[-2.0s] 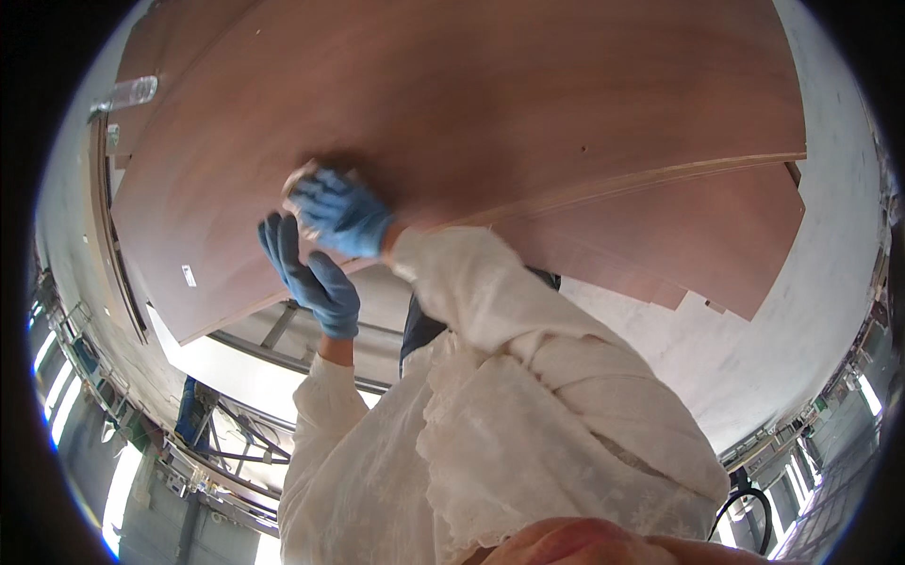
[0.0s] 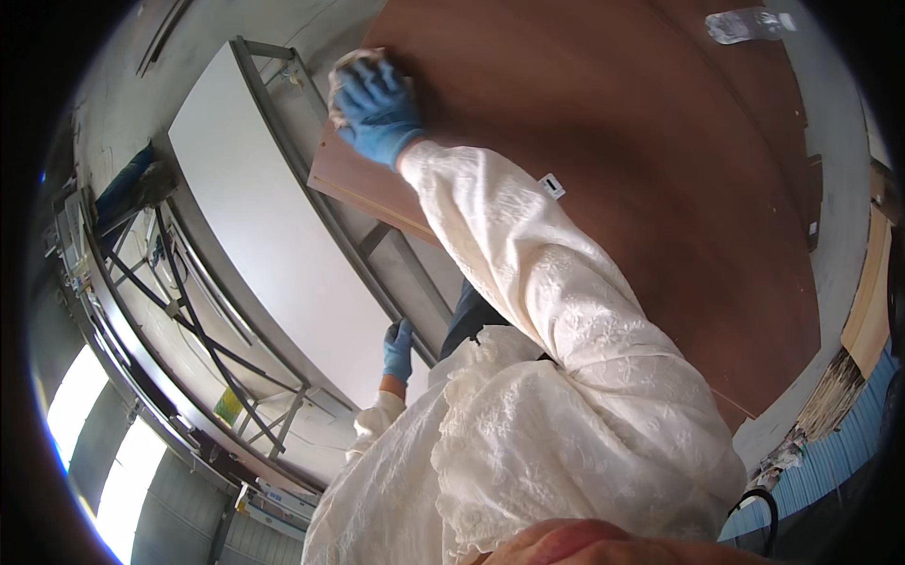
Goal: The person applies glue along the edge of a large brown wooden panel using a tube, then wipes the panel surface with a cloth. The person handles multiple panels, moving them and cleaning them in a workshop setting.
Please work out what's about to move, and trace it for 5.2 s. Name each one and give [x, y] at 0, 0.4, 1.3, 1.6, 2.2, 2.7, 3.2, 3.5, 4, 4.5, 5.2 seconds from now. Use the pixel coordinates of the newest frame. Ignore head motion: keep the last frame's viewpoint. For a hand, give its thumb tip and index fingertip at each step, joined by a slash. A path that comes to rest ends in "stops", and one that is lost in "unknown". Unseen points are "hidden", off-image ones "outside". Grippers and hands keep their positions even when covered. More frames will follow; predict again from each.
beige wiping cloth: [361, 85] [403, 180] [420, 116] [707, 155] [356, 127] outside [739, 129] outside [776, 166] [741, 140] [768, 223]
left hand: [404, 320]/[409, 320] [429, 310]/[432, 308] [436, 312]/[440, 312] [438, 309]/[440, 311] [394, 254]/[394, 252] [356, 252]/[358, 259] [351, 252]/[354, 259] [353, 252]/[355, 260] [368, 272]/[370, 276] [404, 292]/[399, 298] [430, 294]/[423, 301]
right hand: [345, 122]/[340, 92] [404, 204]/[384, 183] [418, 156]/[399, 120] [690, 154]/[711, 147] [347, 157]/[333, 131] outside [741, 107]/[755, 121] outside [769, 159]/[768, 161] [721, 152]/[735, 137] [750, 216]/[767, 214]

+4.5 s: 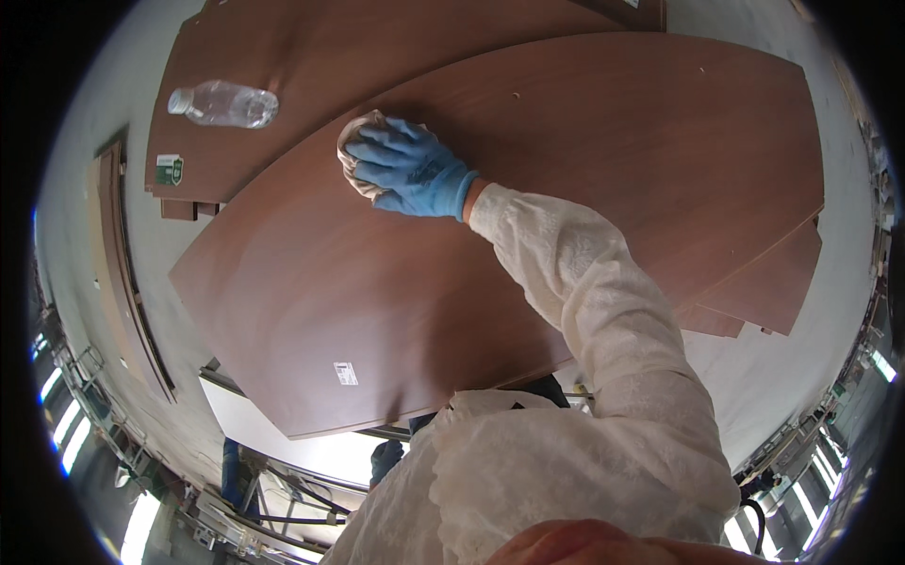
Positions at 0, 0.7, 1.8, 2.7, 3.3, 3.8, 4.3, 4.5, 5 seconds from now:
beige wiping cloth: [369, 151] [545, 105] [234, 377] [306, 346] [516, 302] [730, 238] [669, 210] [773, 176] [539, 245]
left hand: [395, 441]/[399, 444] [409, 431]/[414, 434] [397, 452]/[404, 446] [386, 432]/[391, 428] [479, 427]/[481, 431] [497, 414]/[497, 414] [534, 311]/[518, 296] [530, 307]/[510, 292] [530, 312]/[509, 296]
right hand: [374, 190]/[354, 171] [518, 133]/[533, 97] [241, 395]/[224, 383] [315, 370]/[303, 354] [515, 330]/[508, 311] [711, 242]/[723, 223] [659, 231]/[663, 205] [767, 170]/[768, 165] [539, 274]/[530, 254]

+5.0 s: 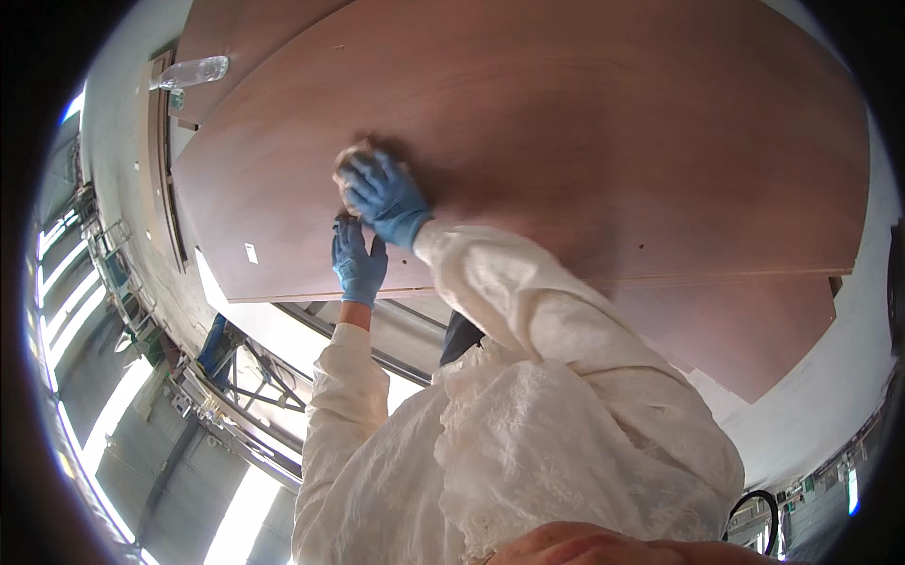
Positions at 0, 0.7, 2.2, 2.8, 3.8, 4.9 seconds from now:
beige wiping cloth: [361, 172] [442, 75] outside outside outside [486, 60]
left hand: [378, 236]/[356, 216] [360, 237]/[350, 226] [353, 223]/[312, 200] [341, 226]/[304, 203] stops
right hand: [357, 198]/[344, 179] [428, 97]/[430, 81] outside outside outside [482, 84]/[478, 47]

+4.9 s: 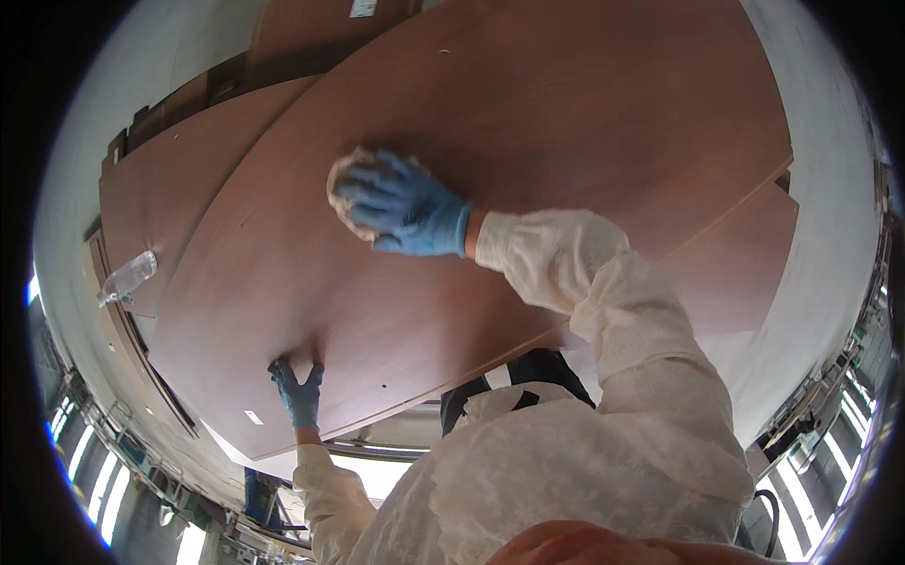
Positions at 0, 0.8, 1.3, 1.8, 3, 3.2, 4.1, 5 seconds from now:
beige wiping cloth: [362, 191] [742, 215] [711, 300] [688, 405] [745, 393] [751, 372] [816, 162] [759, 132]
left hand: [319, 367]/[279, 357] [306, 360]/[276, 349] [301, 336]/[269, 324] [570, 358]/[567, 322] [776, 308]/[786, 283] [788, 286]/[792, 262] [807, 194]/[801, 187] [764, 162]/[759, 162]
right hand: [369, 214]/[349, 183] [748, 212]/[744, 203] [735, 312]/[717, 288] [686, 414]/[691, 399] [747, 387]/[748, 385] [751, 366]/[748, 364] [817, 161]/[813, 157] [771, 152]/[763, 149]

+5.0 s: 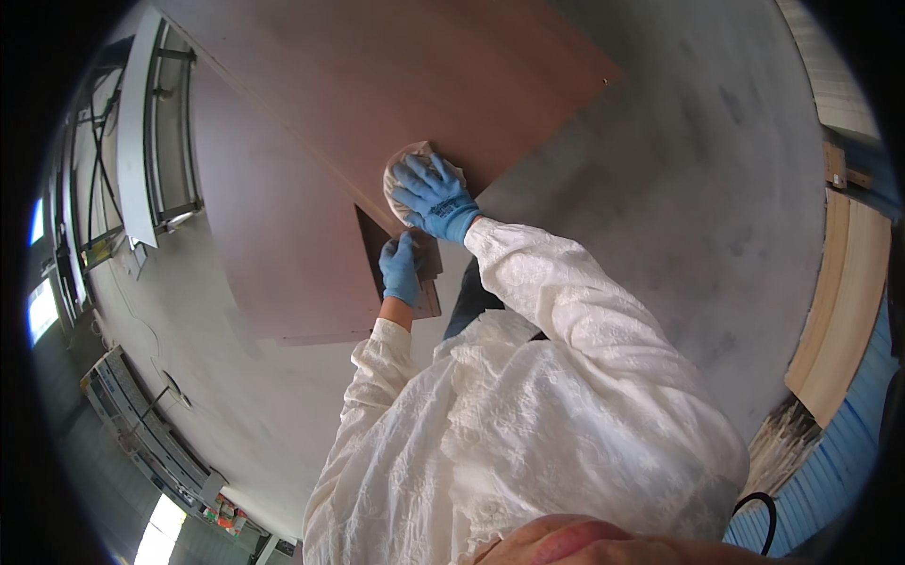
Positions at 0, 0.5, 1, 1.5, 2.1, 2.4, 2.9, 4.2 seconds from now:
beige wiping cloth: [416, 179] [504, 95] [534, 29] [454, 13] [503, 32] [483, 40] outside [348, 66]
left hand: [405, 233]/[408, 236] [399, 247]/[399, 248] [399, 252]/[399, 253] [441, 266]/[452, 276] [578, 191]/[579, 197] [625, 210]/[627, 213] [650, 184]/[652, 185] [653, 82]/[660, 83]
right hand: [406, 214]/[394, 188] [505, 116]/[495, 98] [536, 57]/[523, 38] [456, 22]/[441, 14] [525, 35]/[506, 34] [498, 49]/[473, 42] outside [367, 60]/[341, 73]

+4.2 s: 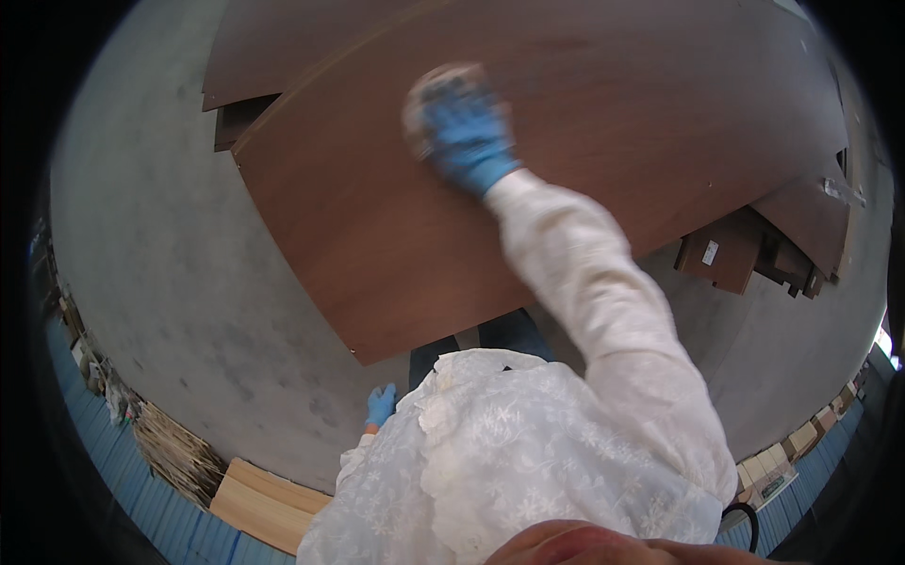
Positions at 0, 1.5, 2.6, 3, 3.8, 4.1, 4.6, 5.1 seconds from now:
beige wiping cloth: [445, 109] [488, 242] [614, 183] [682, 147] [614, 103] [740, 81] [715, 42] [476, 207]
left hand: [391, 383]/[393, 389] [375, 373]/[366, 372] [470, 339]/[458, 347] [475, 337]/[464, 346] [519, 334]/[511, 346] [520, 337]/[513, 347] [527, 345]/[521, 353] [522, 349]/[523, 356]
right hand: [441, 132]/[439, 99] [478, 265]/[482, 234] [609, 206]/[603, 180] [675, 166]/[674, 144] [623, 123]/[610, 95] [730, 89]/[740, 75] [706, 49]/[714, 37] [484, 229]/[459, 208]

